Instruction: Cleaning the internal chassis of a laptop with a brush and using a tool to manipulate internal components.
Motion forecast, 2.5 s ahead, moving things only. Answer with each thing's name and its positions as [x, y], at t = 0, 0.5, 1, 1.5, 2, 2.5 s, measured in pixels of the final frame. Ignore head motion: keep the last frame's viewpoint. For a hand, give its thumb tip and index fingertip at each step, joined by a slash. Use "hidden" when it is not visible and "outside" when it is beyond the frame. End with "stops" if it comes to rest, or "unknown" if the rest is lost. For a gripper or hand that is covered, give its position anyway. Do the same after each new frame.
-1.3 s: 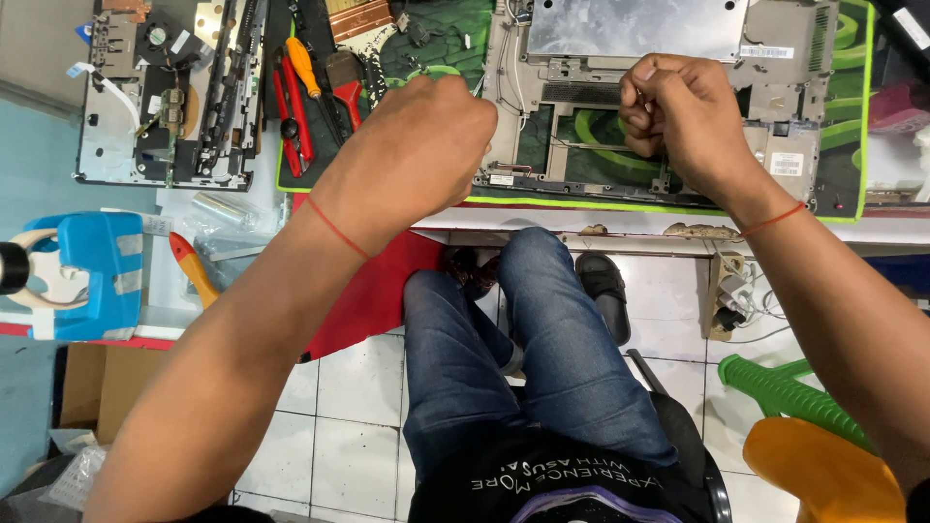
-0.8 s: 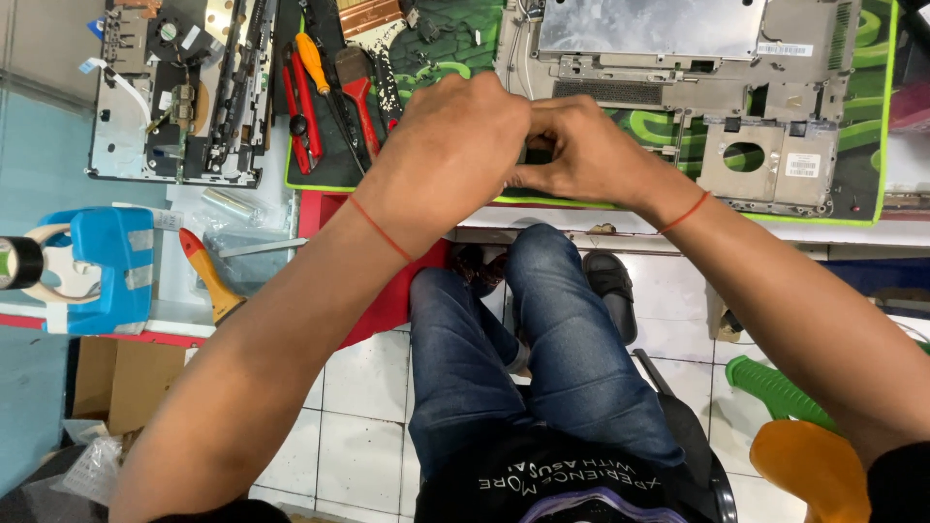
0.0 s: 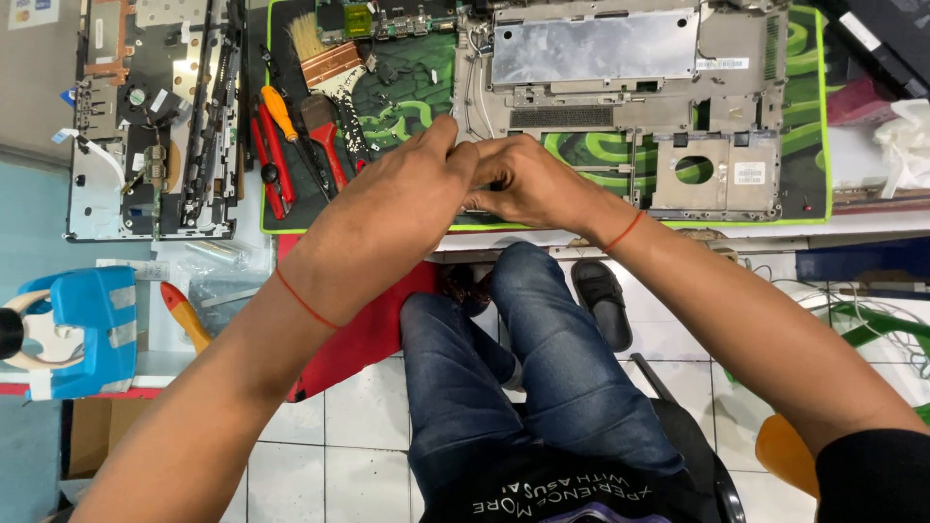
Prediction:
left hand: [426, 181]/[462, 159] [418, 185]/[435, 183] [416, 192]/[442, 174] [445, 172]/[468, 153] [426, 184]/[457, 157] [456, 169]/[454, 137]
right hand: [453, 203]/[451, 198] [450, 208]/[446, 206] [451, 210]/[450, 208] [474, 198]/[507, 200] [452, 208]/[467, 208] [449, 216]/[465, 197]

